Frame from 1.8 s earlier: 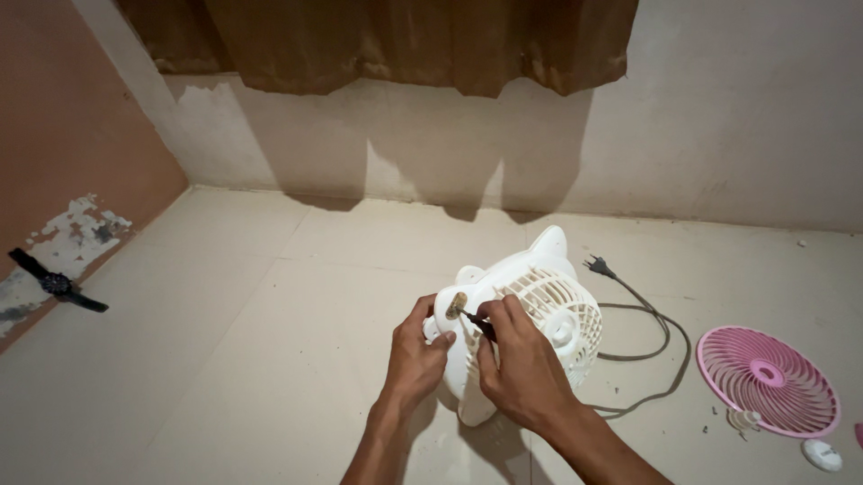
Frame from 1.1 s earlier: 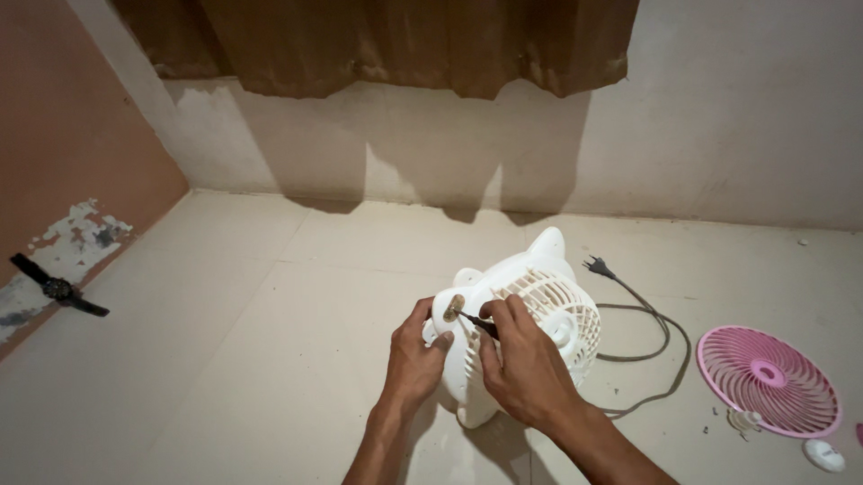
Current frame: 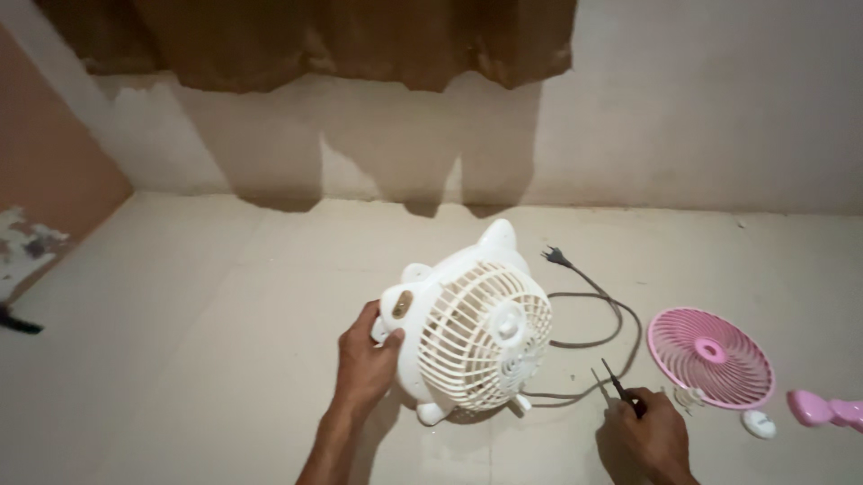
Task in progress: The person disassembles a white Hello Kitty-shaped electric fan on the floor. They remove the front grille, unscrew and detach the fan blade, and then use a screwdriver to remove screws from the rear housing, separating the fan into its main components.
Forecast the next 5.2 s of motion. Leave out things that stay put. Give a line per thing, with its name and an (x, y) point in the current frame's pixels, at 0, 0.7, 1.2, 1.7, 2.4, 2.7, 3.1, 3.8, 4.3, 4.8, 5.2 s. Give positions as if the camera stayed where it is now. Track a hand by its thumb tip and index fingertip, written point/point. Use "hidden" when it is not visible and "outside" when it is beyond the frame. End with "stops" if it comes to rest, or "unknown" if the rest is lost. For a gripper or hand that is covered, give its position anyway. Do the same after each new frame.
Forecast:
white fan body with rear grille: (469, 330) (454, 330) (468, 331) (465, 317) (510, 304) (511, 307) (505, 311) (455, 302) (428, 304) (420, 309) (418, 310)
white cat-face front frame: (411, 296) (394, 298) (411, 296) (446, 277) (472, 290) (476, 293) (472, 289) (429, 267) (398, 271) (388, 275) (379, 273)
black screwdriver: (622, 389) (639, 408) stops
left hand: (400, 330)/(397, 303) (396, 332)/(384, 311) (402, 330)/(396, 314) (408, 322)/(408, 306) (493, 321)/(493, 300) (507, 328)/(514, 308) (509, 314)/(507, 298) (432, 312)/(422, 293) (386, 321)/(381, 304) (388, 333)/(363, 294) (518, 346)/(520, 338)
right hand: (619, 404)/(627, 401) (636, 421)/(648, 419) (623, 419)/(634, 409) (553, 374)/(545, 373) (532, 305)/(519, 306) (551, 311)/(541, 312) (587, 349)/(576, 358) (675, 420)/(672, 424) (666, 419)/(667, 418) (658, 412)/(661, 409) (611, 378)/(608, 370)

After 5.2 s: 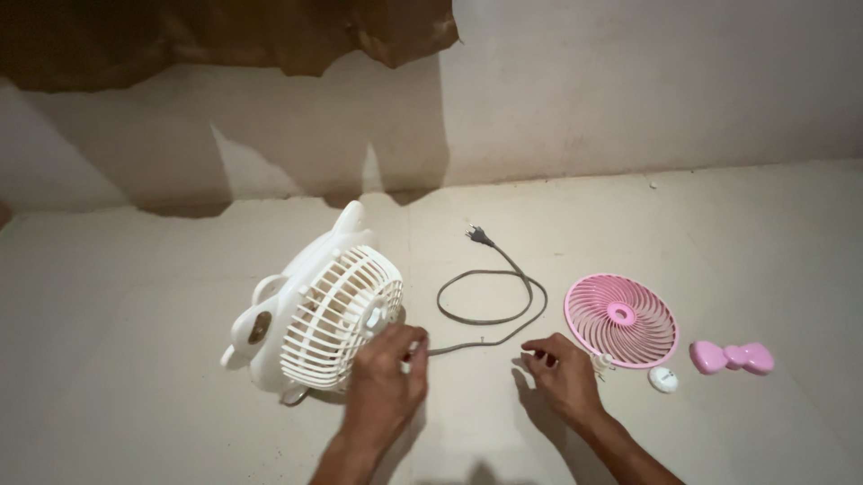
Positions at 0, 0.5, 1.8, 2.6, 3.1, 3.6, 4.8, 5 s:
left hand: (420, 345)/(422, 336) (433, 368)/(430, 364) (425, 374)/(427, 377) (541, 347)/(538, 350) (606, 381)/(606, 386) (611, 384)/(612, 385) (422, 439)/(428, 435) (415, 439)/(421, 438)
right hand: (527, 357)/(525, 349) (504, 335)/(499, 332) (500, 348)/(494, 345) (605, 337)/(602, 340) (647, 386)/(642, 393) (650, 388)/(641, 386) outside outside

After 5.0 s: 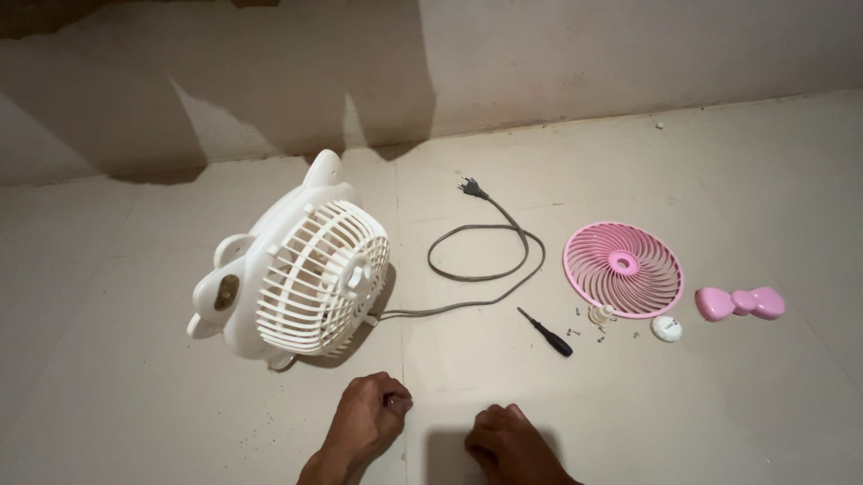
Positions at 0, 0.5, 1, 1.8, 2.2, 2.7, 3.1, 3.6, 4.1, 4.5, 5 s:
white fan body with rear grille: (310, 272) (310, 272) (310, 272) (310, 272) (310, 272) (310, 272) (310, 272) (309, 282) (317, 282) (331, 286) (334, 284)
white cat-face front frame: (252, 245) (252, 245) (252, 245) (252, 245) (252, 245) (252, 245) (252, 245) (266, 255) (281, 285) (310, 297) (319, 292)
left hand: (400, 401)/(407, 400) (434, 381)/(437, 380) (518, 357)/(519, 339) (545, 349)/(551, 313) (495, 321)/(494, 277) (288, 264)/(274, 220) (172, 286)/(153, 257) (198, 308)/(203, 296) (306, 332)/(253, 269) (374, 321)/(308, 260) (405, 262)/(327, 220)
right hand: (476, 456)/(475, 454) (497, 438)/(491, 428) (618, 336)/(612, 341) (653, 329)/(646, 330) (631, 299)/(628, 292) (467, 255)/(472, 229) (298, 315)/(307, 251) (315, 315)/(303, 263) (344, 290)/(337, 254) (385, 272)/(371, 243) (447, 252)/(429, 238)

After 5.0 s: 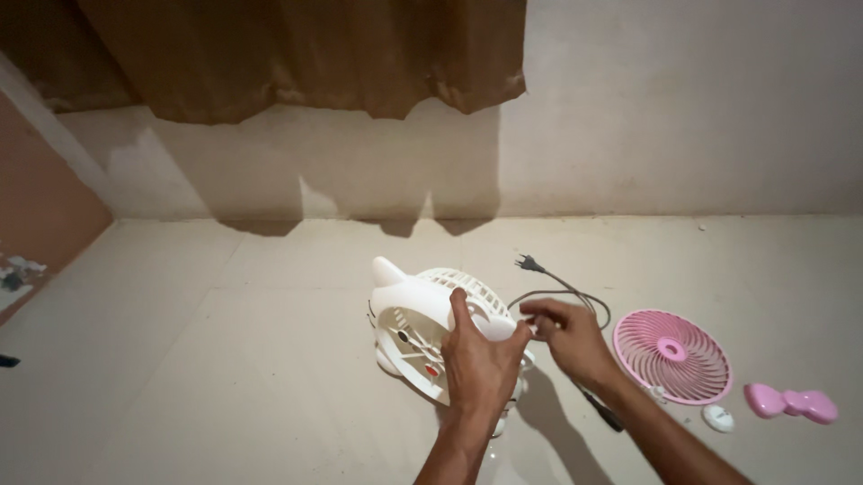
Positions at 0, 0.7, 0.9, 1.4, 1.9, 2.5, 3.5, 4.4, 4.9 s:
white fan body with rear grille: (445, 337) (457, 337) (461, 333) (468, 334) (470, 340) (465, 340) (485, 338) stops
white cat-face front frame: (425, 344) (452, 346) (460, 346) (469, 347) (474, 354) (470, 358) (553, 294) outside outside
left hand: (527, 324)/(460, 286) (482, 315)/(484, 286) (469, 331)/(477, 294) (418, 357)/(380, 324) (413, 361)/(386, 333) (404, 366)/(378, 335) (478, 310)/(439, 269) outside/(821, 211) outside
right hand: (537, 321)/(520, 308) (537, 357)/(541, 331) (542, 339)/(542, 320) (555, 332)/(558, 317) (542, 356)/(562, 327) (543, 365)/(568, 335) (687, 281)/(709, 250) outside outside

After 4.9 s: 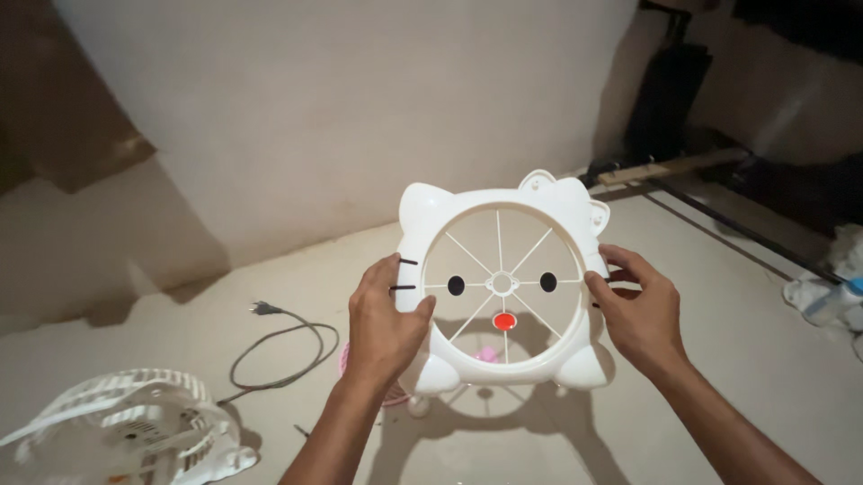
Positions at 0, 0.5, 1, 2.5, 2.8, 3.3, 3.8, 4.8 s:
white cat-face front frame: (502, 283) (532, 334) (519, 399) (509, 386) (510, 384) (514, 387) (509, 378) (509, 369)
left hand: (429, 299)/(397, 256) (472, 340)/(448, 301) (463, 396)/(443, 366) (460, 381)/(442, 360) (460, 378)/(443, 360) (463, 385)/(443, 358) (466, 388)/(447, 356) (326, 346)/(313, 310)
right hand: (590, 277)/(601, 249) (608, 324)/(617, 302) (581, 374)/(586, 355) (560, 354)/(566, 341) (561, 352)/(568, 339) (562, 356)/(568, 345) (556, 358)/(566, 344) (456, 311)/(468, 274)

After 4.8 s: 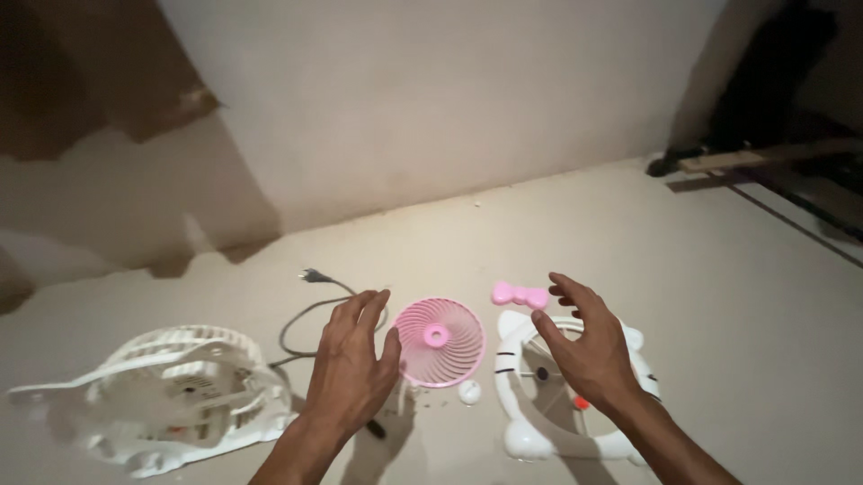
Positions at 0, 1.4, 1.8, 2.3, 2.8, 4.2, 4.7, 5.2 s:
white fan body with rear grille: (182, 397) (182, 397) (213, 390) (242, 410) (275, 407) (276, 400) stops
translucent fan blade: (162, 404) (162, 404) (180, 405) (211, 419) (250, 408) (255, 390) (263, 396) (264, 395)
left hand: (392, 336)/(381, 294) outside (10, 424)/(2, 385) (61, 420)/(33, 370) (109, 443)/(104, 425) (126, 435)/(120, 416) stops
right hand: (536, 315)/(553, 274) (193, 374)/(211, 339) (215, 367)/(228, 359) (256, 346)/(264, 362) (297, 334)/(303, 348) (187, 403)/(236, 399) (206, 403)/(242, 390) (207, 407)/(241, 396)

